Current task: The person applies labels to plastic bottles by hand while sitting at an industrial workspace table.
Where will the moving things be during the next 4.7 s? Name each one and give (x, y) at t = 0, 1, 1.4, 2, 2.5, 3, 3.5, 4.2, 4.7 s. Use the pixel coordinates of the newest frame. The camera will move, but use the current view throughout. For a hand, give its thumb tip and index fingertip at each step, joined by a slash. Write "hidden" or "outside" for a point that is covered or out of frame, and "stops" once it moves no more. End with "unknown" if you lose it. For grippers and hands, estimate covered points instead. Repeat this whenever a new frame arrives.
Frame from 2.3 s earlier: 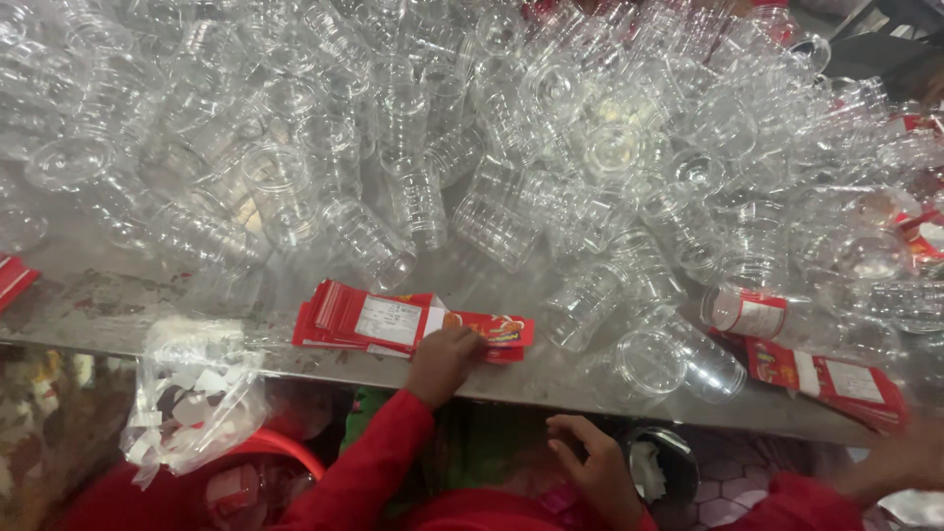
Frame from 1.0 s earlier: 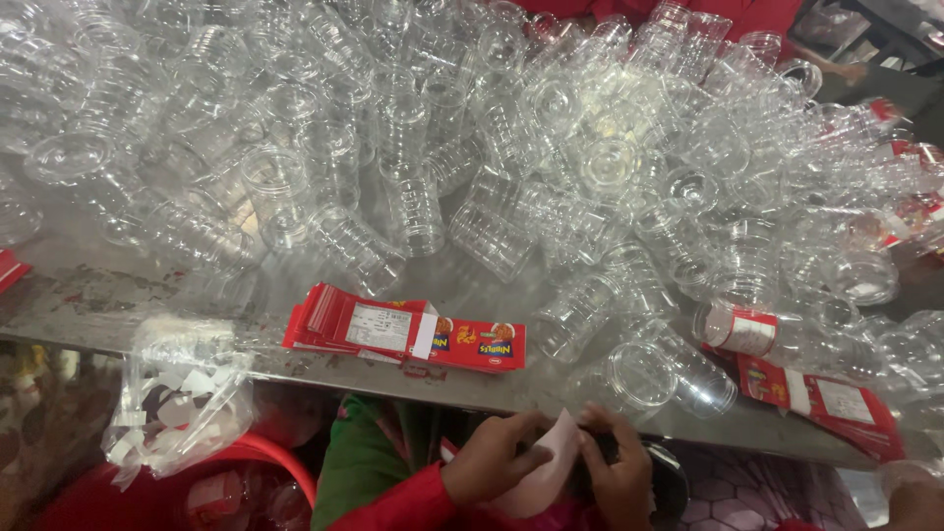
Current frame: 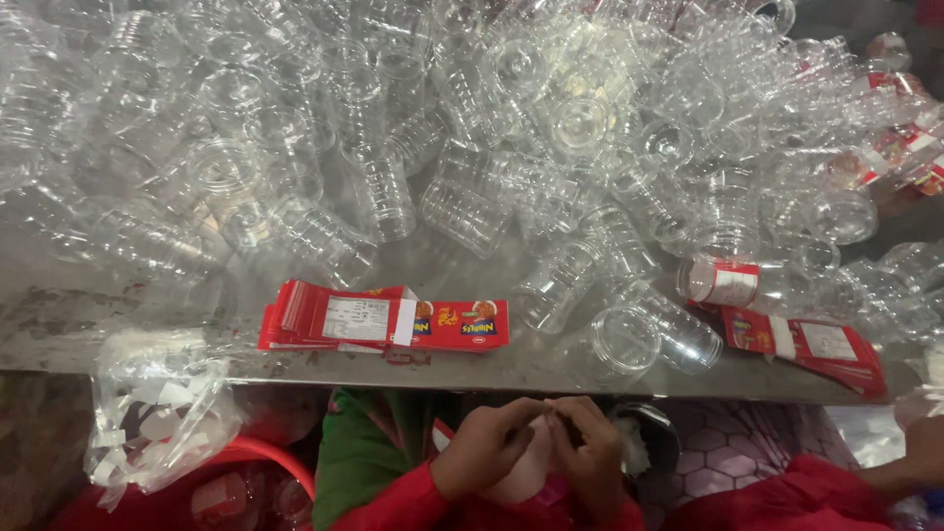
red printed label: (524, 469) (480, 427) (534, 455) (526, 463) (516, 359) (662, 524) (665, 443) (493, 459) (475, 432)
clear plastic jar: (621, 345) (621, 345) (621, 345) (621, 345) (621, 345) (621, 345) (592, 351) (485, 450) (487, 443)
left hand: (533, 429)/(548, 402) (433, 395)/(437, 369) (538, 459)/(535, 439) (525, 443)/(543, 425) (498, 367)/(492, 350) (619, 510)/(661, 499) (577, 380)/(574, 369) (479, 432)/(465, 432) (477, 408)/(463, 377)
right hand: (553, 421)/(552, 406) (592, 429)/(583, 437) (560, 431)/(560, 418) (549, 435)/(547, 422) (673, 425)/(666, 424) (619, 448)/(617, 440) (671, 446)/(661, 436) (529, 459)/(544, 455) (524, 420)/(519, 405)

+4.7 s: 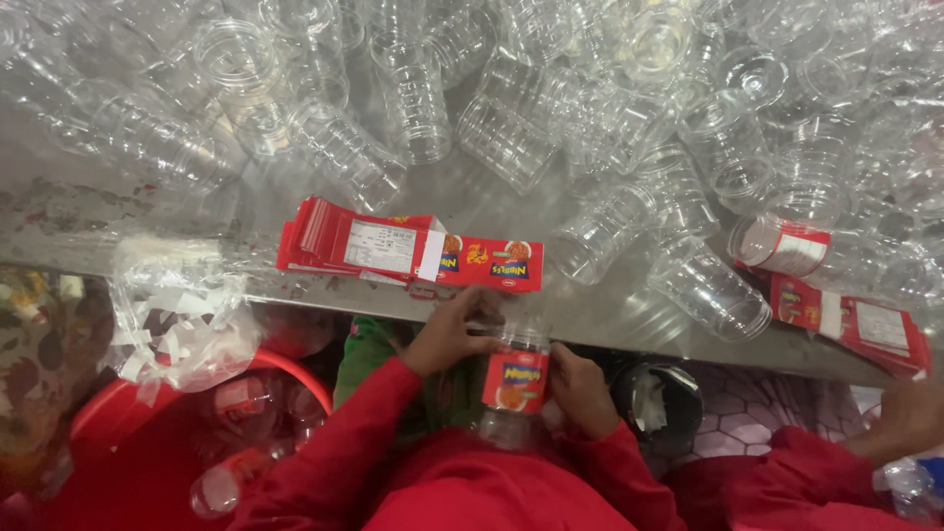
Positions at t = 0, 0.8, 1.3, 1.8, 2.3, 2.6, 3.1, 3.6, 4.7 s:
red printed label: (518, 381) (547, 326) (496, 356) (304, 441) stops
clear plastic jar: (516, 386) (547, 320) (492, 345) (305, 439) stops
red printed label: hidden (438, 253) (438, 253) (439, 253) (450, 247) (445, 250) (450, 252) (592, 392) (559, 374)
left hand: (503, 348)/(490, 314) (513, 350)/(517, 310) (486, 337)/(463, 334) (487, 297)/(480, 271) (491, 278)/(486, 272) (499, 280)/(502, 246) (500, 264)/(491, 261) (582, 395)/(562, 393) (539, 371)/(551, 349)
right hand: (547, 363)/(543, 347) (571, 371)/(570, 348) (582, 349)/(599, 324) (559, 371)/(564, 343) (567, 393)/(565, 370) (564, 399)/(562, 376) (566, 400)/(564, 377) (610, 376)/(601, 361) (635, 357)/(619, 362)

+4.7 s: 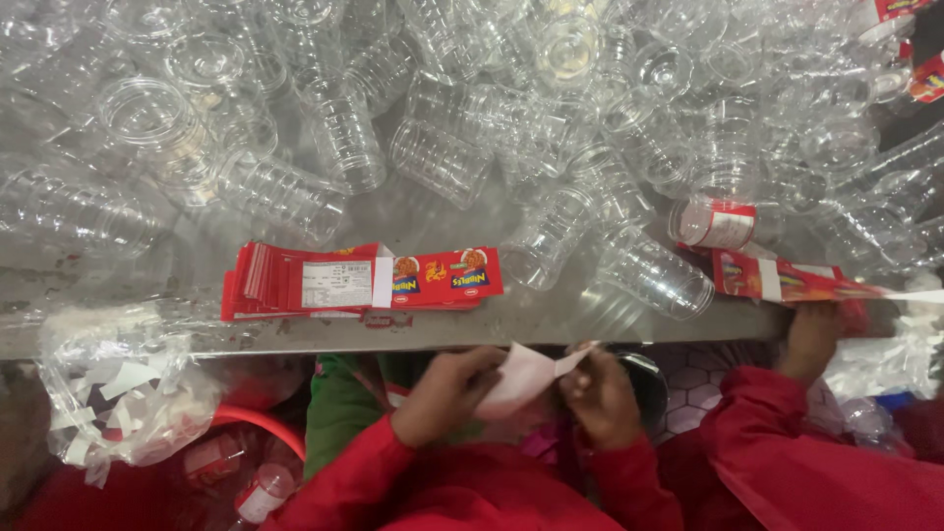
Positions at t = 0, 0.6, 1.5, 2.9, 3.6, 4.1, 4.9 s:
red printed label: (519, 381) (460, 372) (512, 425) (690, 383) (608, 396) (509, 410) (499, 344)
clear plastic jar: (547, 239) (547, 239) (547, 239) (553, 257) (486, 410) (487, 409) (493, 294)
left hand: (499, 382)/(507, 358) (391, 320)/(413, 320) (520, 399)/(533, 378) (602, 323)/(602, 282) (501, 355)/(495, 319) (465, 381)/(460, 383) (438, 324)/(444, 319)
right hand: (591, 351)/(577, 359) (570, 376)/(560, 390) (545, 392)/(543, 376) (684, 390)/(681, 382) (623, 381)/(613, 378) (536, 391)/(547, 389) (530, 383)/(524, 356)

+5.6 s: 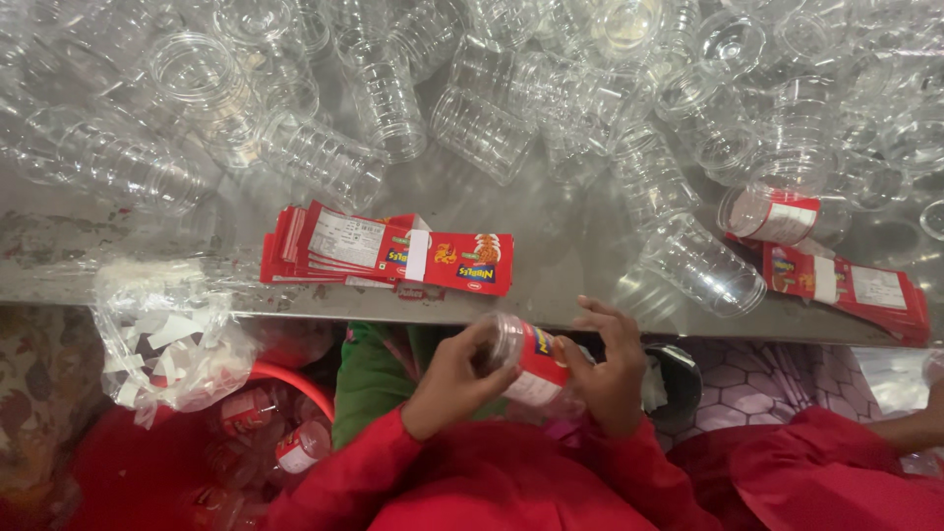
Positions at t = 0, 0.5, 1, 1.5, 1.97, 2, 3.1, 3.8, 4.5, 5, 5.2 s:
red printed label: (537, 366) (223, 467) stops
clear plastic jar: (531, 364) (220, 461) stops
red printed label: (413, 251) (413, 251) (419, 248) (568, 323) (536, 399) (536, 396) (497, 340) (520, 385) (508, 356) (614, 409) (587, 416)
left hand: (518, 368)/(519, 335) (416, 340)/(402, 305) (459, 278)/(457, 274) (567, 321)/(570, 318) (552, 357)/(561, 339) (552, 357)/(563, 341) (466, 291)/(459, 284) (529, 357)/(540, 340) (506, 343)/(511, 320) (593, 404)/(614, 384) (555, 347)/(570, 316)
right hand: (562, 338)/(582, 321) (564, 356)/(570, 330) (563, 381)/(563, 355) (599, 368)/(605, 327) (570, 351)/(571, 336) (567, 350)/(566, 336) (516, 423)/(505, 411) (550, 353)/(550, 338) (605, 337)/(597, 344) (613, 372)/(608, 366) (583, 382)/(574, 380)

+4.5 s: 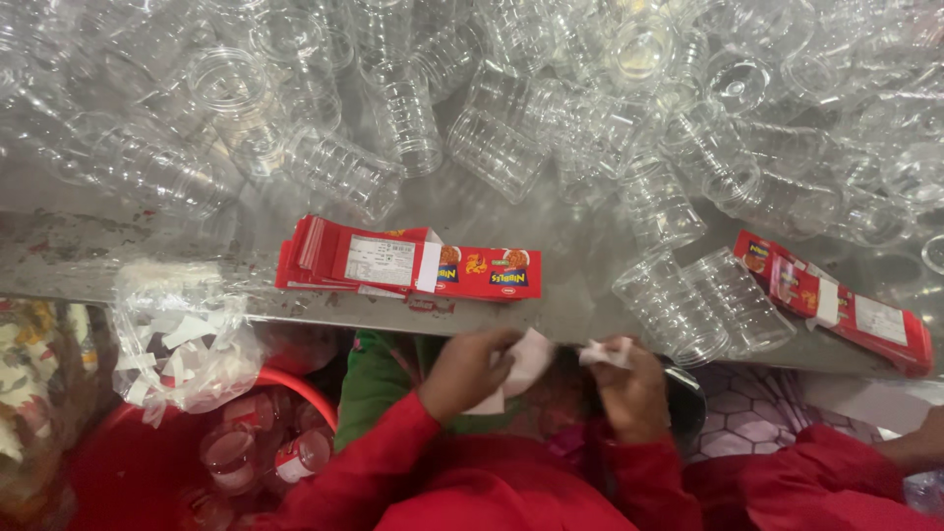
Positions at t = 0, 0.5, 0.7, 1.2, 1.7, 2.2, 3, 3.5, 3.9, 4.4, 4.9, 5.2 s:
red printed label: (516, 369) (619, 426) (591, 432) (687, 358) (665, 377) (623, 368) (523, 389) (525, 321) (533, 317) (530, 366) (217, 466) (217, 466)
clear plastic jar: (344, 174) (344, 174) (344, 174) (353, 149) (382, 168) (486, 345) (520, 392) (540, 355) (531, 312) (524, 365) (210, 463) (210, 463)
left hand: (514, 357)/(519, 334) (598, 420)/(619, 401) (563, 362)/(578, 332) (346, 168)/(317, 150) (403, 166)/(325, 119) (484, 285)/(476, 285) (501, 363)/(487, 355) (490, 299)/(487, 320) (500, 338)/(500, 298) (519, 366)/(510, 333) (412, 345)/(398, 308) (496, 298)/(494, 271)
right hand: (611, 355)/(602, 361) (616, 391)/(612, 385) (586, 400)/(577, 398) (701, 357)/(703, 337) (686, 357)/(685, 340) (643, 351)/(643, 348) (554, 369)/(555, 377) (546, 390)/(545, 351) (563, 376)/(559, 344) (570, 344)/(584, 336) (580, 358)/(587, 335) (558, 382)/(560, 353)

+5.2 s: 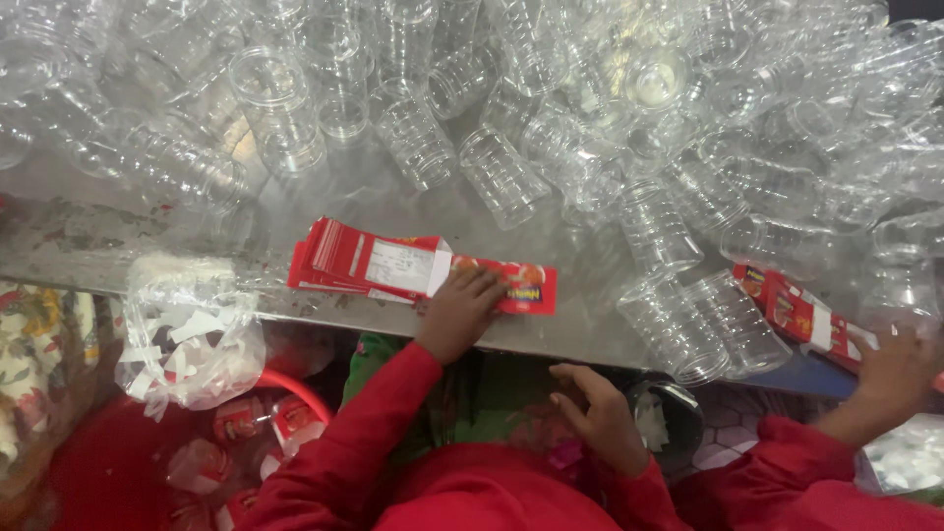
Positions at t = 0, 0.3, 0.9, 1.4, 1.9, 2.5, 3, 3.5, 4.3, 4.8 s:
red printed label: (456, 274) (455, 271) (588, 409) (554, 401) (519, 362) (548, 395) (537, 407) (525, 384) (617, 372) (643, 352)
clear plastic jar: (416, 143) (416, 143) (416, 143) (416, 143) (416, 143) (416, 143) (416, 143) (416, 143) (416, 143) (448, 269)
left hand: (500, 309)/(500, 282) (490, 299)/(485, 293) (577, 401)/(567, 398) (548, 388)/(562, 370) (497, 310)/(493, 310) (549, 394)/(550, 370) (542, 390)/(548, 376) (520, 375)/(528, 351) (501, 213)/(468, 166) (411, 230)/(413, 216)
right hand: (557, 395)/(560, 366) (556, 402)/(556, 376) (611, 380)/(599, 366) (584, 377)/(580, 368) (519, 441)/(512, 430) (582, 376)/(584, 361) (570, 378)/(571, 363) (661, 385)/(645, 386) (635, 355)/(618, 353) (661, 342)/(651, 340)

